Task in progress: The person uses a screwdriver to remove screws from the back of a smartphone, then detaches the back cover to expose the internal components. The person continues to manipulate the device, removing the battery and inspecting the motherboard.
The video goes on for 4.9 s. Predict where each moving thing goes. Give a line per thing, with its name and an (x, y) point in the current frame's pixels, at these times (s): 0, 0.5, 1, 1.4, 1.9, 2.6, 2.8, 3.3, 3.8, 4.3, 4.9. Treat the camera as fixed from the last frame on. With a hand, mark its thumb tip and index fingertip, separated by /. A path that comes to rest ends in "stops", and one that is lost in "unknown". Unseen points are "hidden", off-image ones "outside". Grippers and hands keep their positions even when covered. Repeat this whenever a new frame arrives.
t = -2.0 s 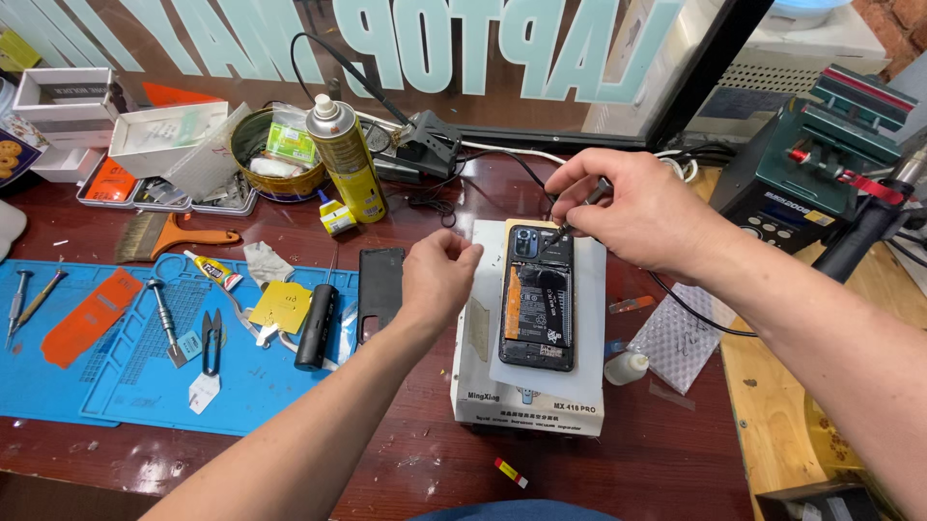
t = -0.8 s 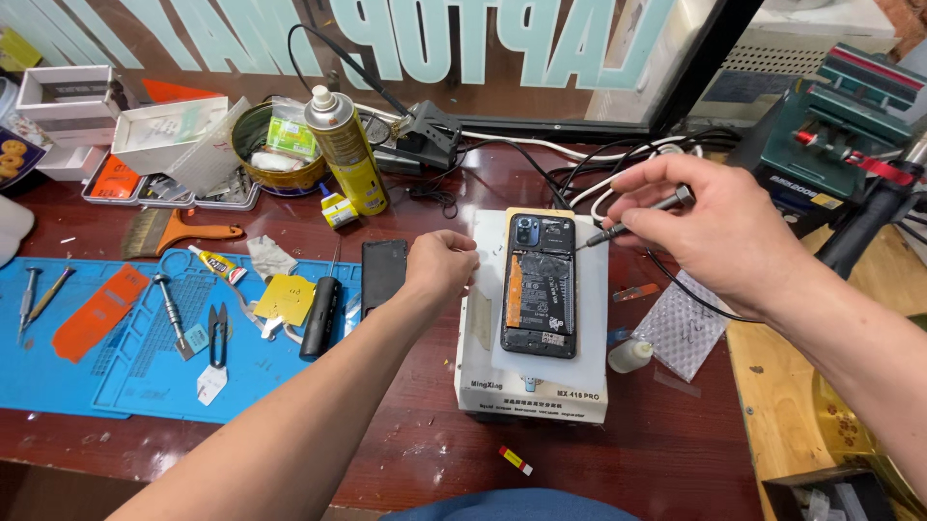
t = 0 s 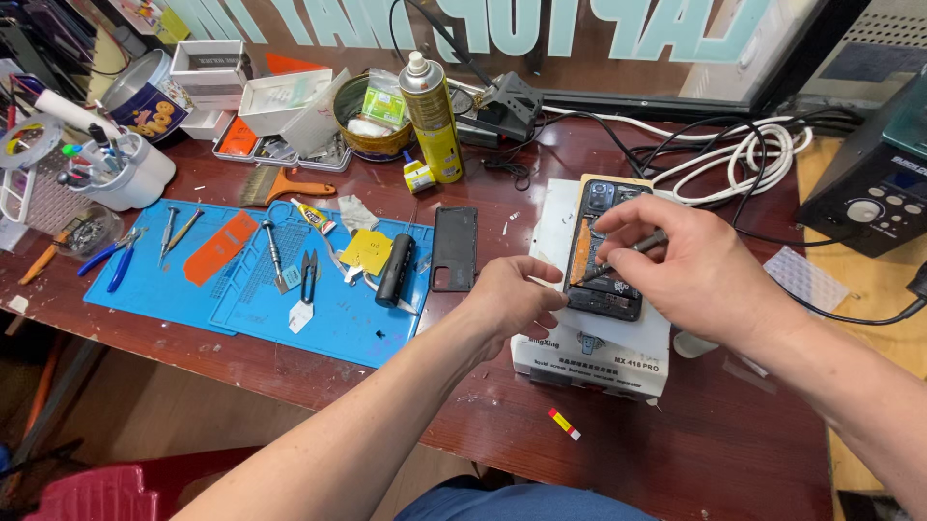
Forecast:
dark gray precision screwdriver: (623, 256) (575, 243) (557, 251) (555, 248) (560, 253) (564, 259) (564, 257) (626, 251) (635, 282) (637, 273) (605, 268)
left hand: (564, 299)/(559, 283) (565, 306)/(557, 290) (555, 305)/(551, 286) (556, 306)/(550, 286) (566, 306)/(551, 291) (565, 306)/(552, 295) (564, 305)/(552, 295) (558, 282)/(573, 269) (559, 269)/(566, 232) (525, 243)/(524, 229) (544, 224)/(545, 209)
right hand: (611, 252)/(598, 228) (564, 246)/(541, 226) (553, 239)/(528, 216) (550, 242)/(521, 225) (557, 245)/(530, 221) (559, 255)/(532, 229) (545, 250)/(527, 240) (620, 230)/(596, 213) (624, 260)/(611, 241) (617, 254)/(610, 238) (591, 294)/(557, 265)

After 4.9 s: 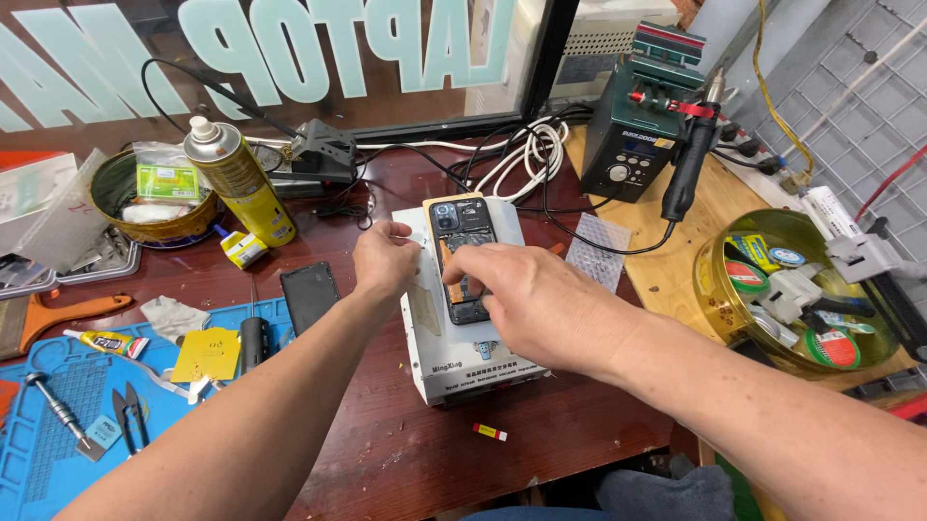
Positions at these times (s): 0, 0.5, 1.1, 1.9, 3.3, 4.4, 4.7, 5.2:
dark gray precision screwdriver: (493, 267) (470, 271) (474, 265) (507, 255) (557, 271) (536, 279) stops
left hand: (412, 248)/(407, 234) (414, 265)/(414, 252) (472, 312)/(472, 301) (457, 307)/(465, 280) (486, 321)/(479, 275) stops
right hand: (493, 294)/(453, 279) (465, 279)/(435, 257) (475, 269)/(433, 251) (504, 253)/(471, 241) (537, 259)/(528, 245) (523, 275)/(510, 253) (524, 275)/(516, 257) (531, 288)/(525, 273)

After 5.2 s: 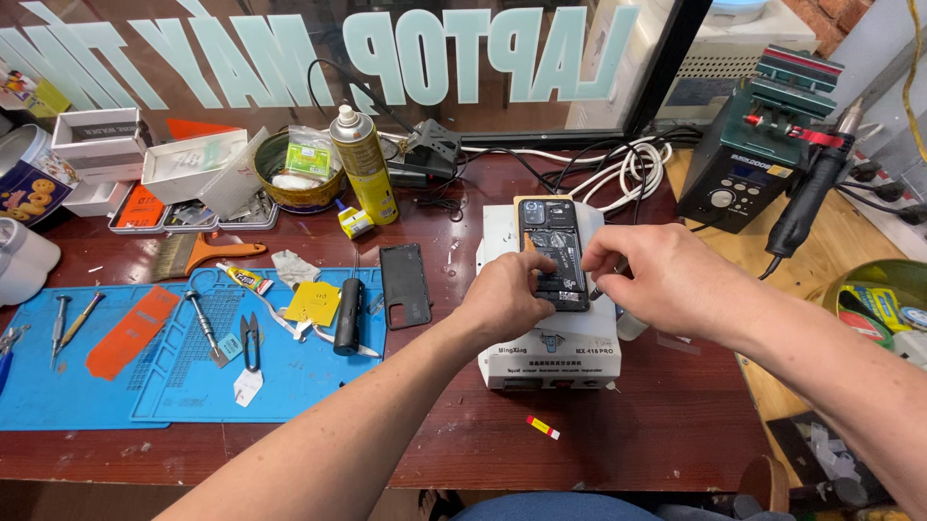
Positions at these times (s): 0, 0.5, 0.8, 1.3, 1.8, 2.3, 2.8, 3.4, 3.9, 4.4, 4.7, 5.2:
dark gray precision screwdriver: (607, 278) (612, 273) (614, 276) (620, 278) (602, 275) (601, 282) (604, 283) (585, 266) (604, 271) (605, 276) (596, 270) (612, 269)
right hand: (598, 283)/(594, 269) (601, 268)/(599, 253) (601, 272)/(601, 257) (610, 275)/(615, 261) (581, 289)/(581, 262) (599, 282)/(558, 258) (588, 260)/(578, 251) (572, 271)/(566, 263) (593, 249)/(570, 245) (600, 264)/(573, 266) (590, 284)/(556, 272) (617, 274)/(578, 260)

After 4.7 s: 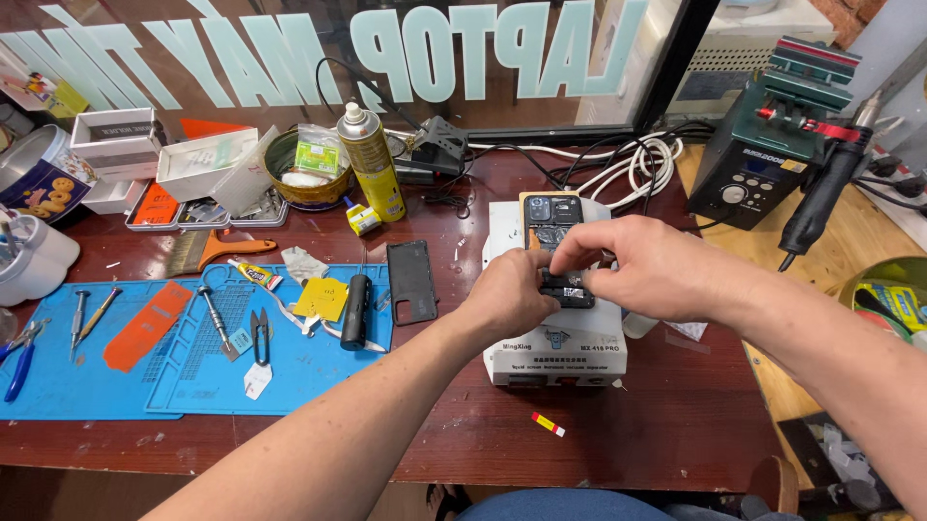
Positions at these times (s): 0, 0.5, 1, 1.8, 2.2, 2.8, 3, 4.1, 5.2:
dark gray precision screwdriver: (598, 268) (615, 267) (689, 263) (720, 270) (711, 265) (640, 273) (639, 273) (570, 276) (532, 278)
left hand: (553, 309)/(556, 277) (553, 306)/(557, 264) (585, 292)/(613, 266) (610, 299)/(611, 288) (586, 286)/(606, 254) (490, 241)/(489, 223) (492, 239)/(489, 223) (527, 306)/(522, 272) (527, 307)/(523, 275)
right hand: (592, 282)/(558, 270) (620, 272)/(581, 257) (680, 256)/(666, 240) (716, 261)/(700, 245) (706, 251)/(692, 238) (632, 262)/(620, 249) (625, 260)/(617, 247) (566, 267)/(554, 244) (533, 268)/(502, 255)

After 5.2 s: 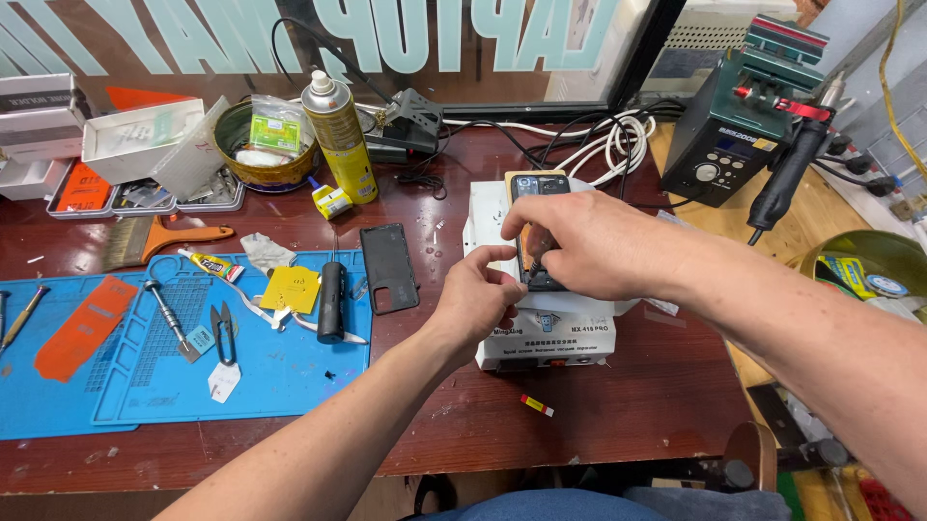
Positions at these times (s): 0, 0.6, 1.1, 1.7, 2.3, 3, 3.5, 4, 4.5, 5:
dark gray precision screwdriver: (537, 260) (535, 244) (527, 259) (531, 254) (545, 247) (636, 229) (639, 228) (640, 228) (653, 231) (656, 227)
left hand: (523, 290)/(516, 256) (525, 291)/(520, 259) (524, 294)/(518, 265) (526, 292)/(519, 275) (523, 292)/(519, 276) (530, 299)/(534, 296) (539, 274)/(544, 270) (526, 289)/(542, 263) (486, 233)/(481, 203) (473, 215)/(474, 196)
right hand: (540, 250)/(504, 237) (530, 247)/(486, 234) (513, 236)/(493, 234) (536, 249)/(496, 238) (560, 246)/(522, 235) (637, 232)/(615, 210) (636, 232)/(618, 212) (635, 229)/(621, 210) (651, 227)/(635, 210) (654, 218)/(642, 204)

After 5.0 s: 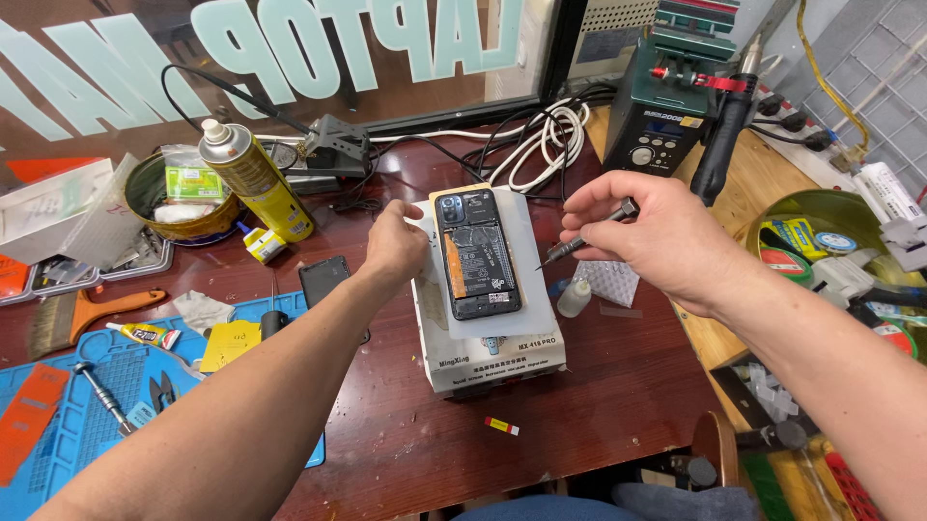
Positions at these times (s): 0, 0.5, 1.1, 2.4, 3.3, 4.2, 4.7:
dark gray precision screwdriver: (587, 236) (492, 187) (483, 188) (473, 163) (547, 263) (521, 276) (523, 275)
left hand: (417, 237)/(416, 216) (430, 230)/(435, 227) (435, 235)/(434, 226) (462, 243)/(444, 222) (479, 323)/(459, 268) (481, 315)/(457, 270) (482, 317)/(458, 271)
right hand: (582, 227)/(569, 213) (482, 176)/(476, 163) (472, 178)/(463, 161) (470, 163)/(449, 152) (535, 250)/(526, 235) (510, 268)/(501, 246) (507, 270)/(502, 248)

